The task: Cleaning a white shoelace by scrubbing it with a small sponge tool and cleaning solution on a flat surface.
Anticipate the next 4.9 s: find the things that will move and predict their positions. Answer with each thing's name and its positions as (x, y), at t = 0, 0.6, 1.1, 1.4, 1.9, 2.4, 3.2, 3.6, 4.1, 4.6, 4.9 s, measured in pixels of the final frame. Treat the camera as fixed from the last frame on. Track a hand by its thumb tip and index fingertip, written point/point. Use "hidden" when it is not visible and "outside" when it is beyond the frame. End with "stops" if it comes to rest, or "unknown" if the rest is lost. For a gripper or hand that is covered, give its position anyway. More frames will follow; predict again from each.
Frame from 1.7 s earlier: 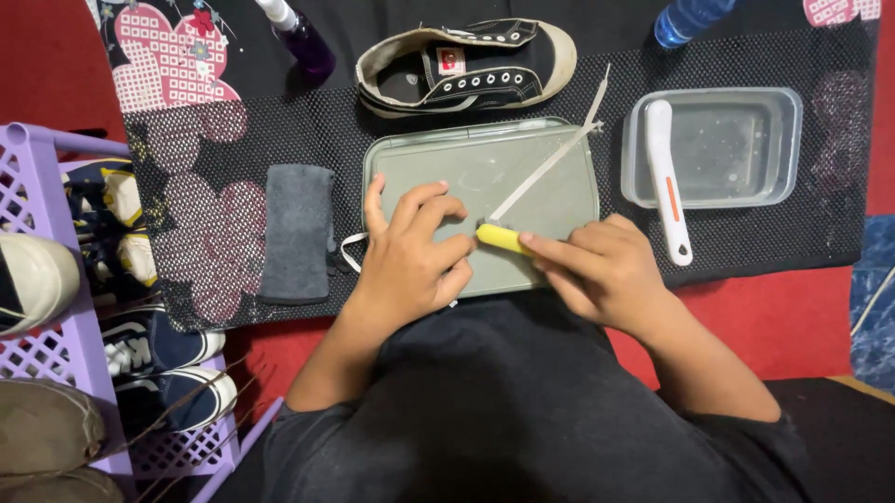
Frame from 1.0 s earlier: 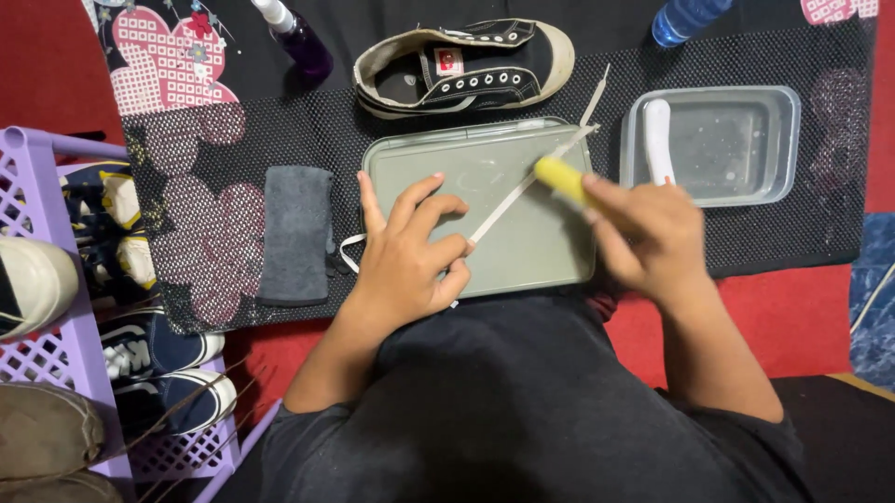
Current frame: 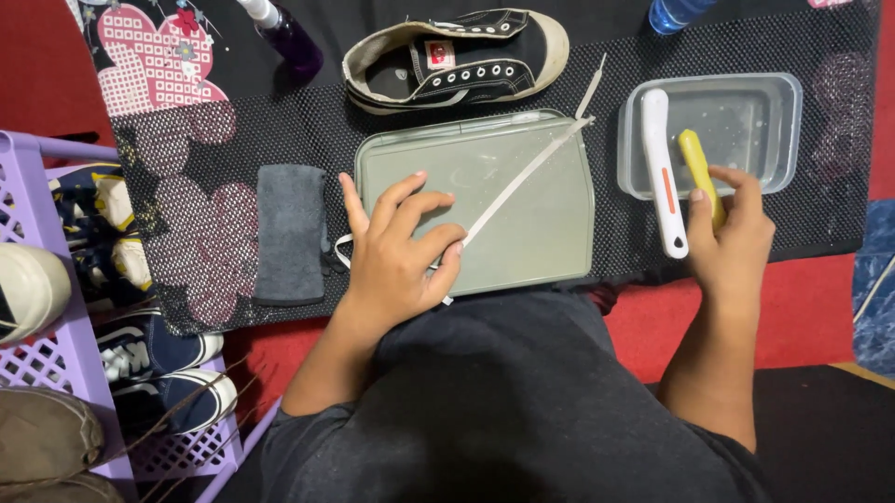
small yellow brush: (701, 175) (732, 180) (720, 187) (741, 194) (766, 190) (533, 220) (535, 209) (529, 220) (517, 219) (569, 167) (517, 218)
white shoelace: (501, 200) (503, 197) (504, 197) (503, 196) (501, 196) (505, 192) (488, 208) (485, 213) (499, 193) (493, 201) (499, 192)
right hand: (703, 195)/(711, 173) (718, 204)/(743, 183) (713, 211)/(732, 187) (731, 214)/(753, 198) (755, 214)/(783, 198) (550, 238)/(547, 214) (554, 231)/(546, 212) (551, 238)/(543, 221) (544, 247)/(533, 226) (589, 194)/(581, 174) (545, 244)/(533, 224)

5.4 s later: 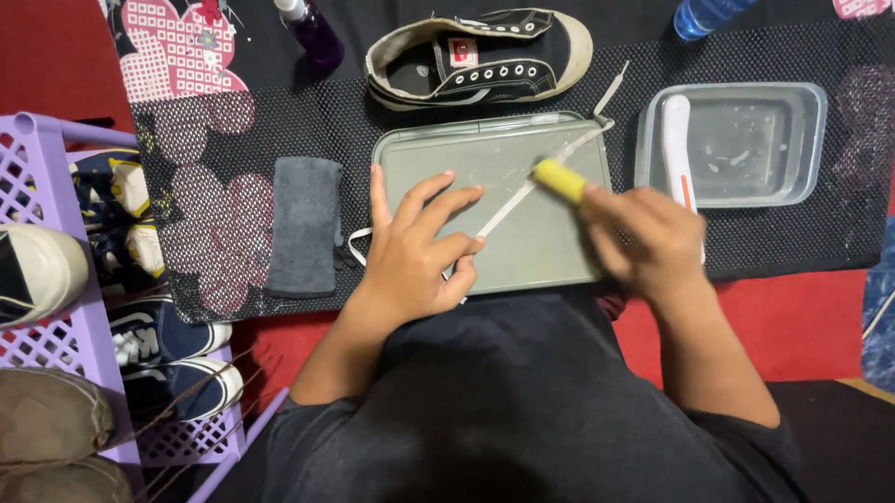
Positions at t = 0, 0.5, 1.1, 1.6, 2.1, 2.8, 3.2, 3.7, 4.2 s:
small yellow brush: (572, 186) (588, 181) (570, 194) (527, 238) (552, 210) (532, 230) (542, 224) (518, 243) (554, 207)
left hand: (466, 250)/(474, 250) (478, 250)/(471, 253) (481, 237)/(477, 187) (481, 241)/(464, 168) (478, 246)/(458, 158) (473, 251)/(457, 157) (473, 260)/(462, 160) (470, 262)/(464, 164) (472, 262)/(466, 169)
right hand: (597, 215)/(586, 198) (603, 209)/(600, 187) (588, 223)/(583, 206) (551, 253)/(541, 242) (574, 232)/(565, 217) (559, 256)/(547, 237) (567, 249)/(556, 231) (545, 262)/(534, 248) (577, 230)/(566, 218)

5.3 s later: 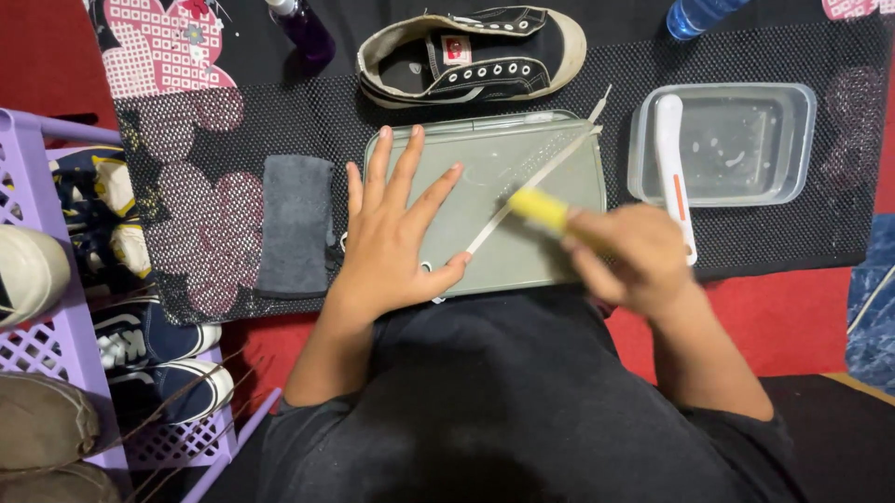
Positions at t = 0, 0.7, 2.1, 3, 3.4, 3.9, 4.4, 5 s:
small yellow brush: (552, 215) (596, 177) (539, 226) (527, 235) (516, 240) (563, 196) (594, 177) (520, 242)
right hand: (574, 238)/(573, 221) (609, 197)/(613, 180) (558, 251)/(558, 231) (546, 256)/(540, 240) (534, 261)/(532, 239) (582, 223)/(584, 200) (604, 200)/(610, 177) (539, 258)/(530, 237)

